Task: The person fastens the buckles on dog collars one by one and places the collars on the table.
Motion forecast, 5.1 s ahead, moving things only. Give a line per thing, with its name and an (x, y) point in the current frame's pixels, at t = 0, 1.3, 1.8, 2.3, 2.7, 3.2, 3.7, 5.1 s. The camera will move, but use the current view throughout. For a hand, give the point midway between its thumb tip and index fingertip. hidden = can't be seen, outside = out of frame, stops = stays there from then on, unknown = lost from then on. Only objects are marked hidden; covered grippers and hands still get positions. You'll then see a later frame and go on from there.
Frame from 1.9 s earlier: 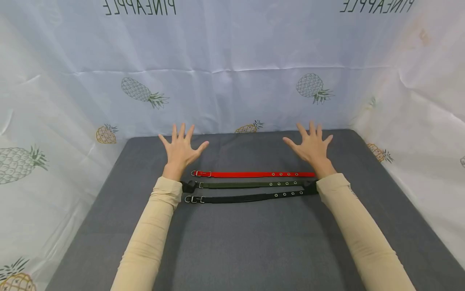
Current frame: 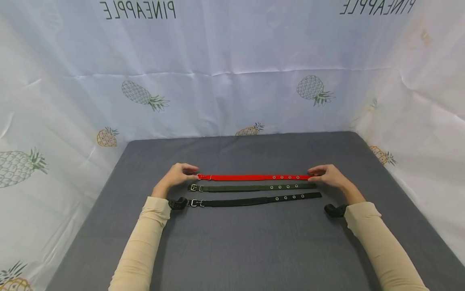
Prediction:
red dog collar: (254, 178) (253, 174) (250, 170) (248, 168) (248, 166) (250, 161) (250, 158) (251, 169)
left hand: (196, 175) (195, 174) (191, 170) (187, 168) (187, 166) (187, 166) (189, 164) (208, 153)
right hand: (310, 177) (308, 176) (308, 169) (309, 164) (311, 160) (312, 157) (314, 154) (293, 148)

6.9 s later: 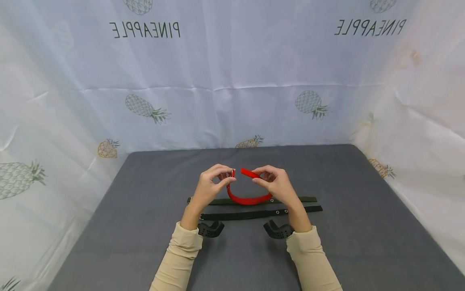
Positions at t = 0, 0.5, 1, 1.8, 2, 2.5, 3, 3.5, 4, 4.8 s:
left hand: (234, 178) (234, 176) (237, 177) (240, 184) (242, 185) (242, 181) (240, 180) stops
right hand: (253, 179) (250, 179) (250, 179) (247, 182) (244, 181) (239, 182) (242, 179) stops

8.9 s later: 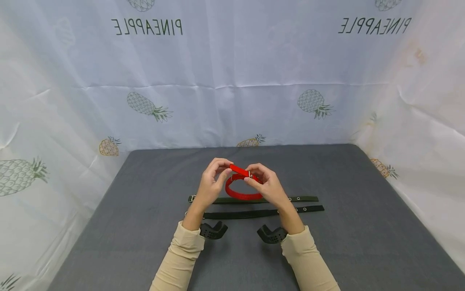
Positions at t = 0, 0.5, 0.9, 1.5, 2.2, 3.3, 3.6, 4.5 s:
left hand: (231, 169) (228, 166) (234, 168) (241, 177) stops
right hand: (245, 177) (247, 178) (248, 177) (246, 177) (246, 175) (243, 176) (245, 174) (255, 169)

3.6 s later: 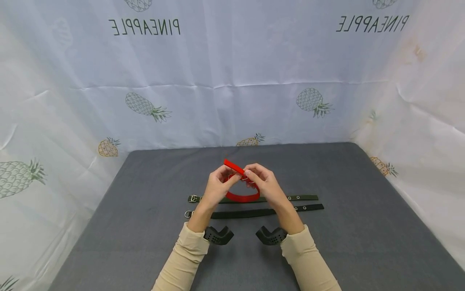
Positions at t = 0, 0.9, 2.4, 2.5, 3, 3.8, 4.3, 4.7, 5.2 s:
right hand: (244, 173) (255, 169) (251, 178) (251, 178) (252, 171) (252, 178) (252, 181) (251, 179) (257, 178)

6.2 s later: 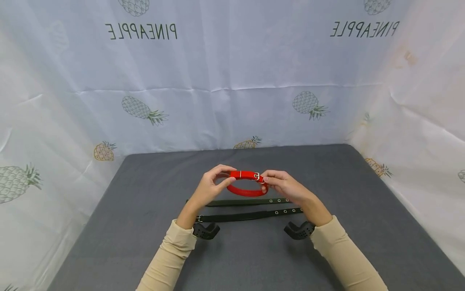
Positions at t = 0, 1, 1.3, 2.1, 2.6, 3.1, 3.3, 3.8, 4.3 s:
red dog collar: (247, 183) (268, 171) (272, 168) (280, 168) (281, 170) (281, 174) stops
left hand: (236, 178) (212, 181) (208, 182) (200, 188) stops
right hand: (261, 183) (280, 174) (284, 174) (290, 176) (290, 178) (288, 184) (289, 185) (288, 188) (291, 184)

